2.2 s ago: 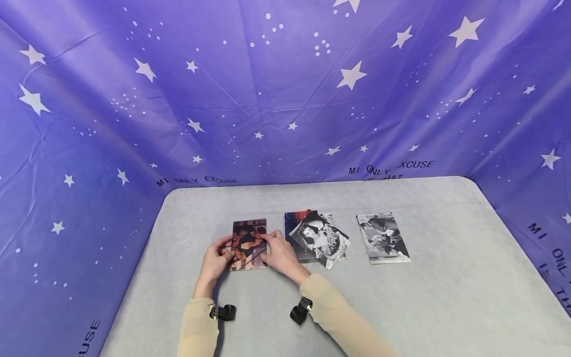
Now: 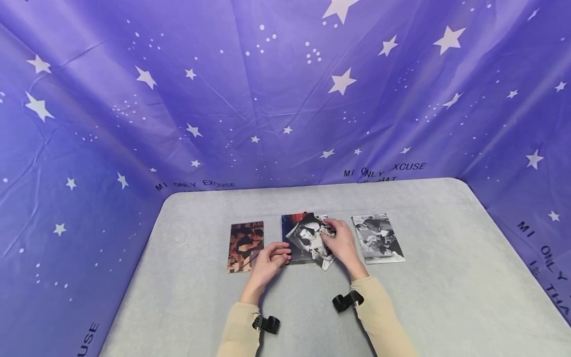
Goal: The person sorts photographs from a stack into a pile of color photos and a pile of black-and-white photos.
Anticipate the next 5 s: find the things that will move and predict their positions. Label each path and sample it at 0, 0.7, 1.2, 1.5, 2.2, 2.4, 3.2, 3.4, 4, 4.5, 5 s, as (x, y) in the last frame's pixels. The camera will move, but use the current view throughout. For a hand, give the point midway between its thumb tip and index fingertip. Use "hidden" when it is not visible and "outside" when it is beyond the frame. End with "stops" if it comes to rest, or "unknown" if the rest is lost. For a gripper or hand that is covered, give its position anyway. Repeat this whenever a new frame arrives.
black-and-white portrait photo of a dark-haired woman: (311, 239) (310, 241) (308, 241) (312, 241) (329, 239) (338, 236) (373, 240) stops
left hand: (291, 253) (297, 251) (294, 248) (297, 244) (318, 238) (325, 236) (363, 237) (367, 237) (366, 237) (363, 238) (350, 239)
right hand: (327, 228) (328, 230) (326, 235) (329, 236) (346, 234) (354, 234) (394, 238) (400, 237) (398, 238) (400, 236) (389, 237)

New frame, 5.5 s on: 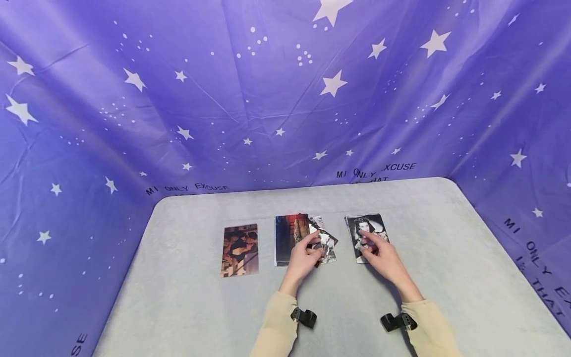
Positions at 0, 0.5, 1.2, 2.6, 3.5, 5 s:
red and blue color photo: (292, 237) (292, 237) (297, 237) (303, 238) (290, 241) (244, 248)
left hand: (326, 242) (298, 241) (282, 241) (285, 244) (273, 246) (228, 253)
right hand: (365, 241) (348, 242) (323, 243) (324, 238) (309, 238) (262, 245)

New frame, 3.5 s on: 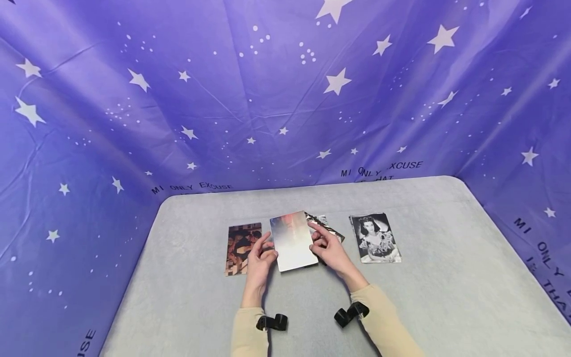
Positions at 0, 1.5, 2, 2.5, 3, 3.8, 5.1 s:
red and blue color photo: (294, 241) (248, 247) (243, 247) stops
dark black-and-white photo with a white patch: (319, 229) (319, 229) (319, 229) (319, 229) (319, 229) (319, 229) (312, 239)
left hand: (277, 245) (232, 251) (225, 252) (224, 253) (229, 253) (261, 258) (303, 253)
right hand: (313, 237) (266, 244) (261, 247) (265, 250) (281, 250) (321, 234) (337, 231)

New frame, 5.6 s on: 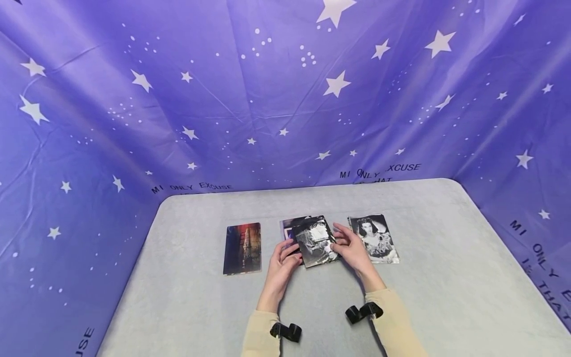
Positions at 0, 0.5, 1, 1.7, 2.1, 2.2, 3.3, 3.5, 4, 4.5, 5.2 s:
dark black-and-white photo with a white patch: (316, 241) (325, 242) (340, 243) (361, 242) (372, 243) stops
purple color portrait photo: (288, 231) (288, 231) (288, 231) (288, 231) (288, 231) (288, 231) (288, 231) (288, 231) (288, 231) (288, 231) (300, 243)
left hand: (299, 251) (308, 243) (324, 244) (346, 242) (357, 240) (358, 240) (345, 243) (337, 243) (314, 242) (287, 241) (276, 243)
right hand: (338, 236) (347, 239) (362, 240) (384, 242) (394, 240) (395, 240) (390, 239) (385, 239) (371, 242) (352, 242) (324, 242)

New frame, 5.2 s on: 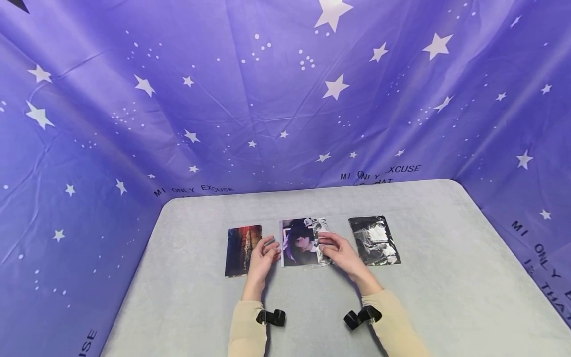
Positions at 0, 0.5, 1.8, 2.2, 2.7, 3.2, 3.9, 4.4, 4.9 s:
purple color portrait photo: (299, 242) (302, 242) (289, 246) (276, 246) (255, 246) (243, 249) stops
left hand: (278, 245) (280, 247) (271, 252) (259, 252) (238, 251) (226, 255) (227, 252) (237, 251) (263, 250)
right hand: (325, 243) (326, 240) (308, 245) (297, 243) (276, 246) (265, 251) (277, 250) (293, 246) (322, 240)

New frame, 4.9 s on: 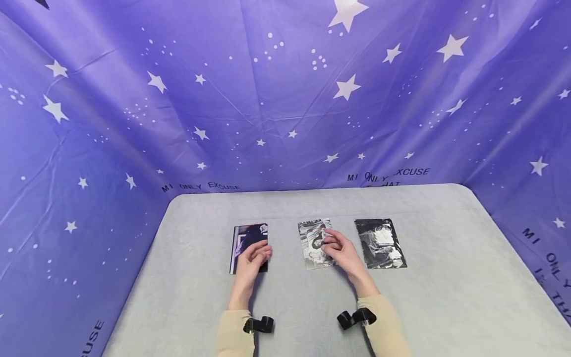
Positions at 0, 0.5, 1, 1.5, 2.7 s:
light black-and-white photo with a dark curve: (319, 243) (319, 243) (318, 246) (323, 247) (359, 240)
left hand: (269, 249) (298, 250) (302, 251) (309, 252) (345, 243)
right hand: (328, 241) (342, 244) (337, 248) (344, 249) (382, 239)

